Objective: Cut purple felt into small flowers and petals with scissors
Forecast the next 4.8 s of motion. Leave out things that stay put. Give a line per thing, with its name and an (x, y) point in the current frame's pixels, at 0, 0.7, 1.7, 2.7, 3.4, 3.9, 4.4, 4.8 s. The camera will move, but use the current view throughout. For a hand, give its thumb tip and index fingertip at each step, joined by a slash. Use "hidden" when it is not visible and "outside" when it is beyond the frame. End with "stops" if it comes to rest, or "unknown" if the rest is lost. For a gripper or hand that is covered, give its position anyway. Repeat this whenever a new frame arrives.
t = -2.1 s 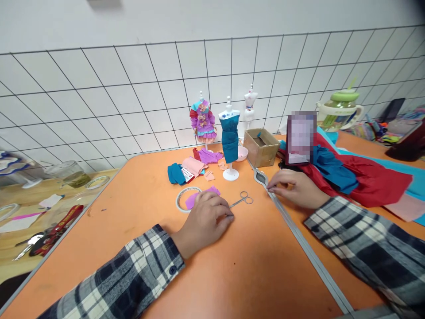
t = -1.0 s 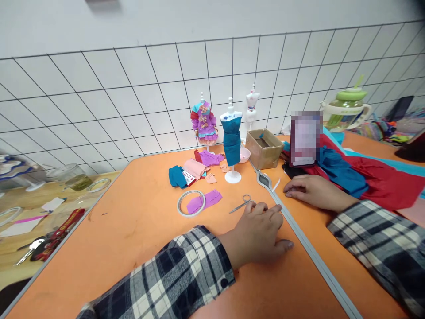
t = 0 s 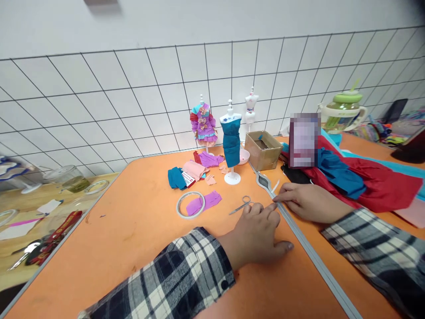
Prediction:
white tape roll: (191, 205) (191, 205) (191, 205) (192, 205) (190, 204) (185, 195) stops
small metal scissors: (241, 206) (241, 206) (241, 206) (241, 206) (241, 206) (241, 206) (239, 206) (209, 199)
purple felt strip: (204, 203) (204, 203) (204, 203) (206, 205) (219, 211) (220, 229) (232, 245) (228, 233)
left hand: (294, 250)/(277, 225) (293, 250)/(276, 228) (279, 246)/(269, 235) (186, 219)/(190, 216) (187, 218)/(192, 215) (220, 255)/(222, 228) (244, 283)/(241, 253) (237, 268)/(238, 236)
right hand: (288, 200)/(275, 202) (290, 196)/(281, 195) (285, 196)/(283, 194) (218, 193)/(217, 196) (238, 207)/(234, 206) (246, 209)/(241, 208) (245, 203)/(245, 205) (215, 194)/(212, 193)

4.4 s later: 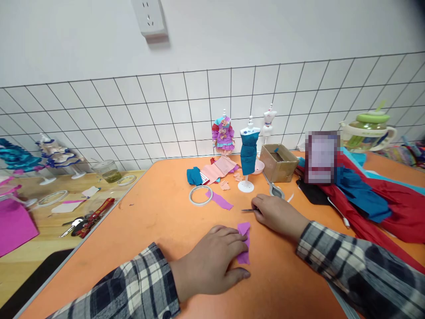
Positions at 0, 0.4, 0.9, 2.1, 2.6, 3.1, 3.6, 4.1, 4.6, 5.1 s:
small metal scissors: (251, 210) (223, 200) (229, 197) stops
purple felt strip: (243, 242) (240, 231) (245, 214) (248, 211) stops
left hand: (251, 281)/(250, 254) (246, 267)/(248, 238) (252, 240)/(252, 216) (250, 224)/(246, 223) (249, 222)/(246, 224) (250, 222)/(247, 222) stops
right hand: (257, 209)/(257, 211) (228, 196)/(225, 196) (254, 223)/(254, 227) (256, 221)/(255, 225) (255, 221)/(254, 224) (255, 219)/(254, 222) (254, 219)/(253, 221) (256, 219)/(254, 220) (255, 219)/(253, 220) (256, 219)/(255, 223)

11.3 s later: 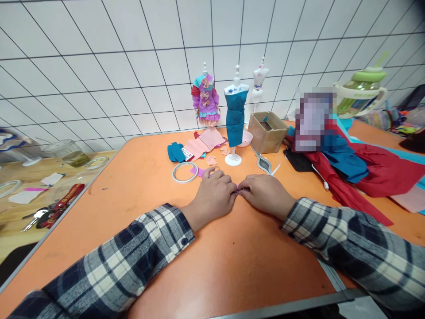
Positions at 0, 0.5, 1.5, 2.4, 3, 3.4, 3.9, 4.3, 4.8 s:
purple felt strip: (238, 191) (239, 190) (238, 190) (237, 191) (238, 191) (237, 193) (231, 183) (233, 183) (230, 177)
left hand: (236, 192)/(233, 194) (235, 191)/(232, 193) (235, 191)/(233, 194) (235, 192)/(234, 194) (235, 193)/(233, 195) (235, 195)/(234, 195) (227, 184)/(227, 187) (227, 186)/(228, 188) (225, 181)/(226, 184)
right hand: (241, 189)/(240, 192) (243, 189)/(240, 192) (241, 191)/(241, 191) (242, 191)/(241, 194) (242, 191)/(243, 193) (242, 192)/(244, 195) (268, 170)/(265, 172) (277, 180)/(273, 182) (247, 185)/(245, 189)

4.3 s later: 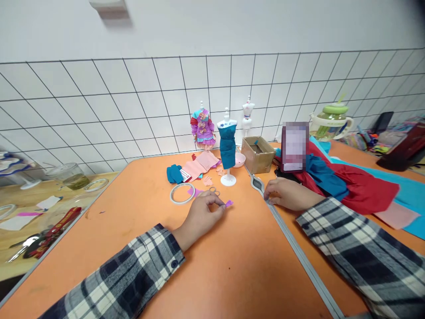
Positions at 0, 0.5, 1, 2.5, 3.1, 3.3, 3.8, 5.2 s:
purple felt strip: (228, 204) (226, 198) (230, 202) (234, 206) (234, 207) (235, 206) (234, 205) (239, 248)
left hand: (223, 207)/(224, 209) (221, 202)/(222, 205) (226, 205)/(226, 210) (232, 208)/(230, 214) (234, 210)/(231, 215) (233, 209)/(230, 214) (232, 209)/(229, 213) (240, 255)/(238, 255)
right hand: (271, 199)/(267, 202) (241, 206)/(240, 210) (232, 209)/(233, 216) (231, 210)/(238, 215) (232, 210)/(240, 216) (231, 210)/(239, 216) (233, 209)/(243, 216) (242, 245)/(248, 246)

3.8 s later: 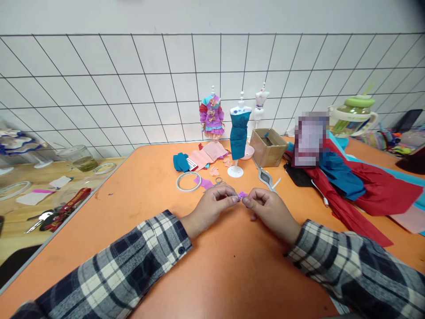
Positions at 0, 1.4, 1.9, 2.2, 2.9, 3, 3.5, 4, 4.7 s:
purple felt strip: (242, 195) (246, 237) (249, 228) (245, 211) (247, 210) (248, 210) (247, 209) (244, 206) (243, 210)
left hand: (240, 199)/(236, 203) (248, 244)/(244, 244) (250, 230)/(245, 231) (242, 212)/(241, 216) (242, 211)/(242, 215) (242, 211)/(242, 215) (241, 210)/(241, 214) (242, 206)/(241, 210) (239, 211)/(237, 213)
right hand: (241, 199)/(250, 207) (248, 234)/(253, 236) (256, 226)/(253, 229) (258, 197)/(255, 197) (251, 216)/(253, 209) (249, 224)/(249, 207) (250, 212)/(252, 209) (255, 205)/(246, 210) (246, 208)/(243, 205)

